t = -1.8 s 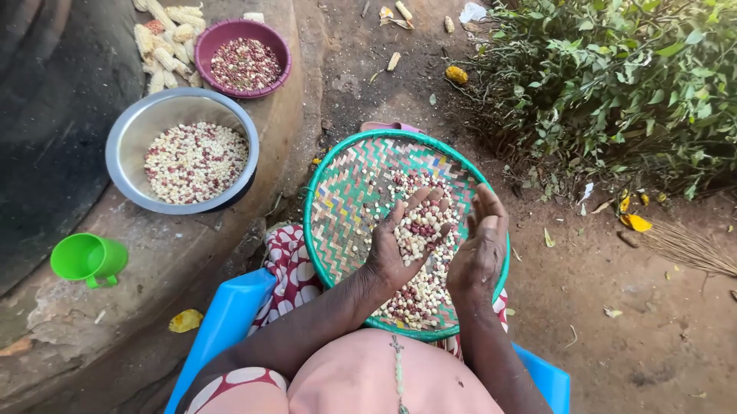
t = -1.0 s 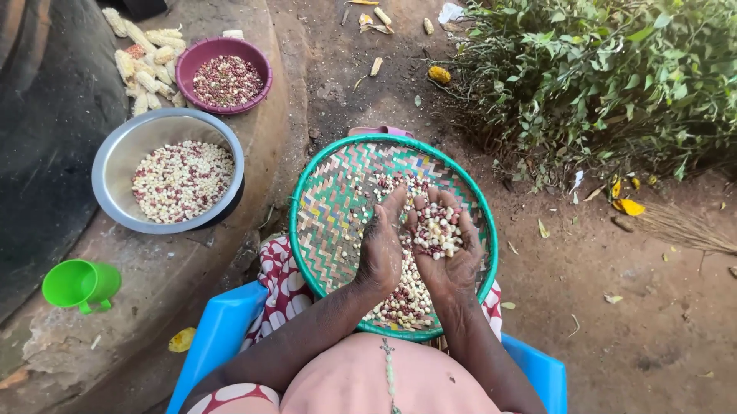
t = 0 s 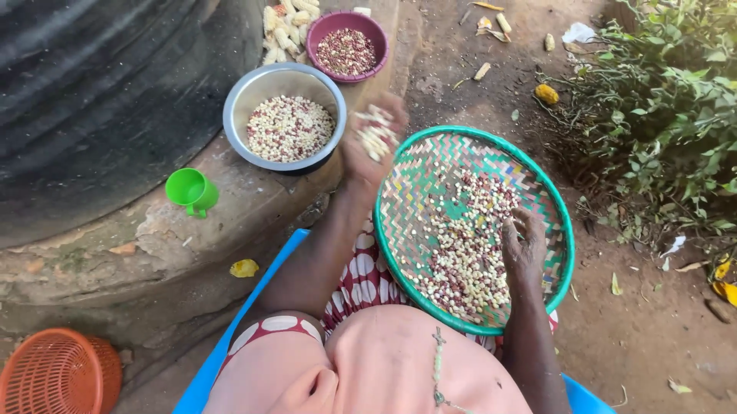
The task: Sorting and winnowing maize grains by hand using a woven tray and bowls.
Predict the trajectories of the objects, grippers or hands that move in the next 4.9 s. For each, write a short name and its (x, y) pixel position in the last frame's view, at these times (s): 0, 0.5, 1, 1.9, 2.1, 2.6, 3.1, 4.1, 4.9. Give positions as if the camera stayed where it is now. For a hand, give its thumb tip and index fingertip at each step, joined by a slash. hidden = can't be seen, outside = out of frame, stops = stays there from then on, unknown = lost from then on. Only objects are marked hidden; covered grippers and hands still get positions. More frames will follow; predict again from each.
green-rimmed woven tray: (473, 230) (470, 224) (498, 210) (480, 226) (601, 162) (483, 215) (563, 140) (476, 210) (463, 226)
left hand: (353, 110)/(378, 96) (428, 149)/(420, 132) (395, 171)/(408, 124) (392, 171)/(394, 140) (414, 109)/(412, 23) (409, 160)/(411, 134) (438, 84)/(441, 47) (400, 158)/(403, 134) (380, 179)/(387, 152)
right hand: (507, 222)/(515, 209) (515, 235)/(522, 222) (597, 250)/(626, 227) (584, 261)/(601, 238) (657, 251)/(712, 212) (570, 259)/(589, 238) (656, 208)/(734, 175) (565, 254)/(582, 235) (539, 277)/(563, 254)

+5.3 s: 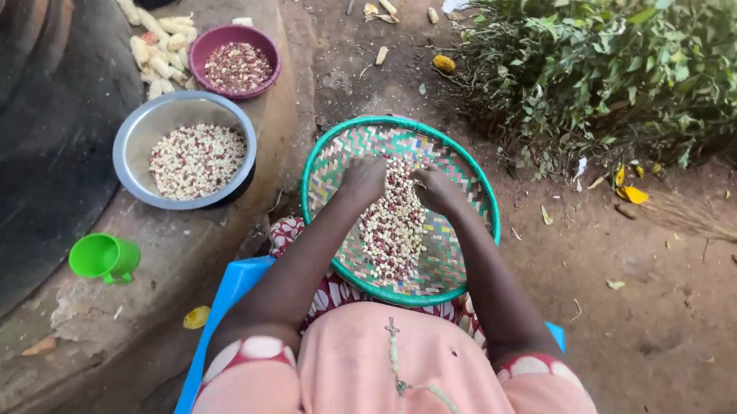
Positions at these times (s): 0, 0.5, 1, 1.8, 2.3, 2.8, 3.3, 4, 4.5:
handful of maize grains: hidden hidden (414, 239) (427, 195) (405, 202) (418, 210) (423, 193) (321, 153) hidden
left hand: (377, 184)/(378, 175) (391, 259)/(386, 219) (410, 251)/(407, 221) (384, 178)/(410, 169) (386, 178)/(408, 165) (397, 182)/(432, 173) (383, 179)/(408, 170) (296, 135)/(312, 121) (246, 107)/(242, 105)
right hand: (414, 187)/(410, 180) (387, 229)/(390, 225) (412, 218)/(401, 226) (481, 177)/(453, 156) (473, 177)/(463, 152) (431, 194)/(414, 187) (464, 178)/(438, 154) (423, 196)/(427, 182) (431, 199)/(432, 184)

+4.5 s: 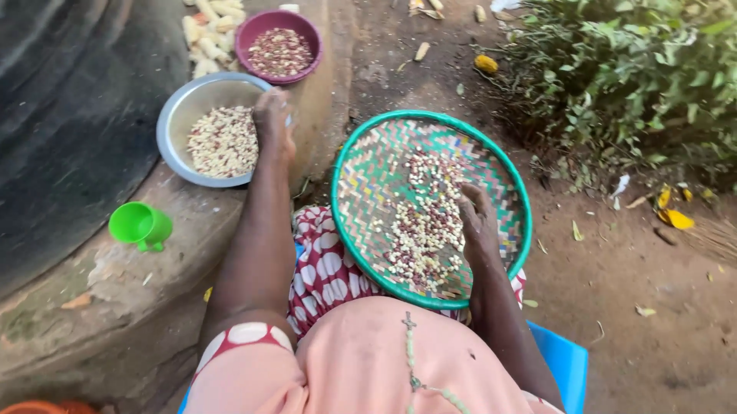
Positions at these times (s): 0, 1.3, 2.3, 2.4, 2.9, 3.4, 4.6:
left hand: (282, 90)/(278, 87) (345, 176)/(349, 143) (339, 178)/(337, 146) (341, 177)/(339, 141) (393, 181)/(396, 158) (406, 270)/(413, 230) (429, 182)/(456, 177)
right hand: (461, 197)/(462, 183) (543, 225)/(555, 204) (499, 215)/(510, 198) (470, 201)/(469, 191) (404, 184)/(402, 178) (413, 239)/(419, 234) (508, 189)/(488, 171)

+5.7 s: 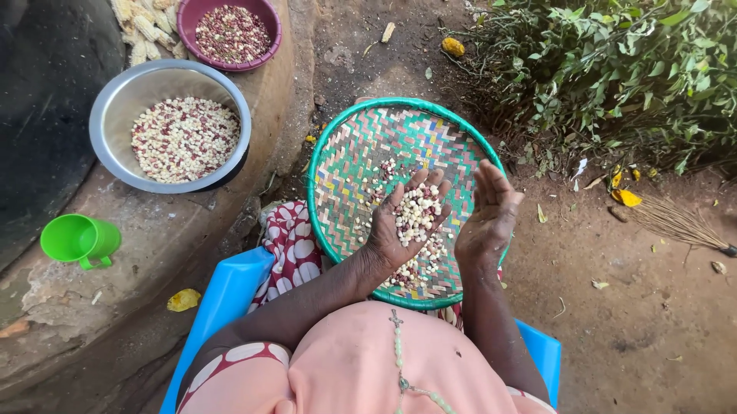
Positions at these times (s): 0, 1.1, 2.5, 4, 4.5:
handful of maize grains: hidden hidden (399, 264) (460, 209) (420, 207)
left hand: (401, 184)/(427, 170) (345, 123)/(351, 114) (388, 286)/(393, 244) (409, 182)/(438, 175) (402, 177)/(429, 165)
right hand: (524, 199)/(494, 167) (447, 198)/(445, 190) (395, 289)/(398, 229) (511, 196)/(483, 173) (517, 200)/(521, 161)

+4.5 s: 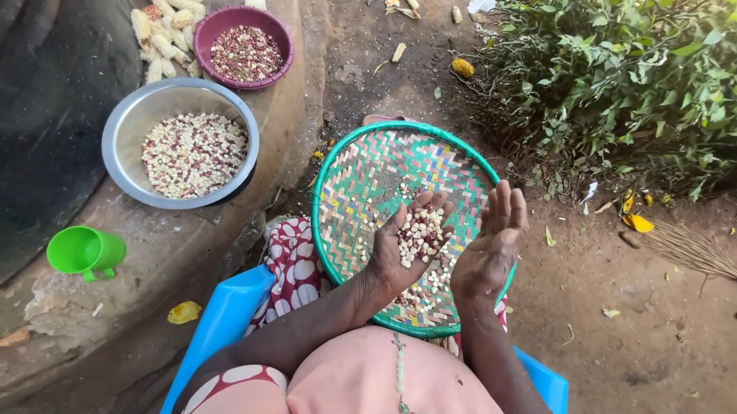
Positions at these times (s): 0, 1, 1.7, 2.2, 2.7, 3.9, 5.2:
green-rimmed woven tray: (415, 228) (415, 228) (416, 216) (418, 206) (425, 203) (416, 215) (416, 215)
handful of maize grains: (420, 235) (431, 232) (208, 121) hidden hidden hidden hidden
left hand: (403, 204)/(430, 192) (400, 204)/(428, 197) (180, 108)/(194, 108) (324, 161)/(318, 149) (326, 163)/(316, 123) (390, 250)/(391, 237) (387, 299)/(393, 260)
right hand: (519, 235)/(523, 194) (485, 227)/(457, 198) (494, 231)/(510, 222) (514, 236)/(531, 214) (523, 236)/(536, 215) (399, 238)/(402, 229) (388, 289)/(396, 259)

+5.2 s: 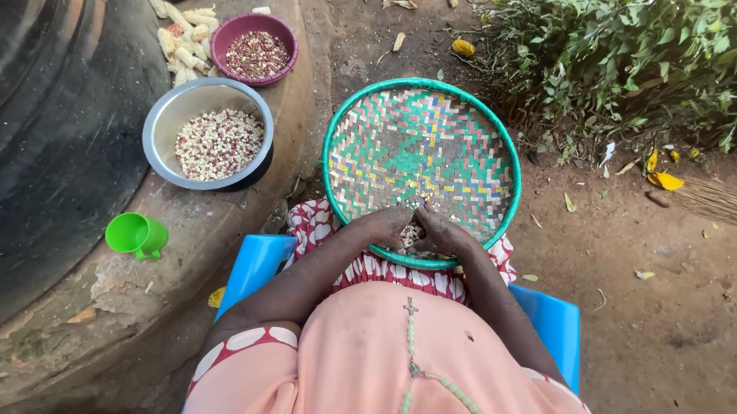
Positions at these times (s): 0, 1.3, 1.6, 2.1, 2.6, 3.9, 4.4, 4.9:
green-rimmed woven tray: (421, 173) (421, 173) (421, 173) (421, 173) (421, 173) (421, 173) (430, 171) (446, 128)
handful of maize grains: (411, 233) (454, 181) (444, 179) (415, 175) (431, 185) (353, 139) hidden hidden
left hand: (405, 262)/(409, 226) (404, 169)/(427, 161) (402, 165)/(430, 153) (390, 151)/(418, 134) (400, 153)/(414, 115) (331, 117)/(350, 102) (208, 114)/(183, 130) (336, 137)/(333, 125)
right hand: (405, 251)/(410, 223) (486, 170)/(461, 151) (508, 166)/(472, 137) (483, 165)/(467, 146) (450, 174)/(433, 156) (441, 185)/(449, 172) (513, 188)/(548, 176) (526, 189)/(543, 168)

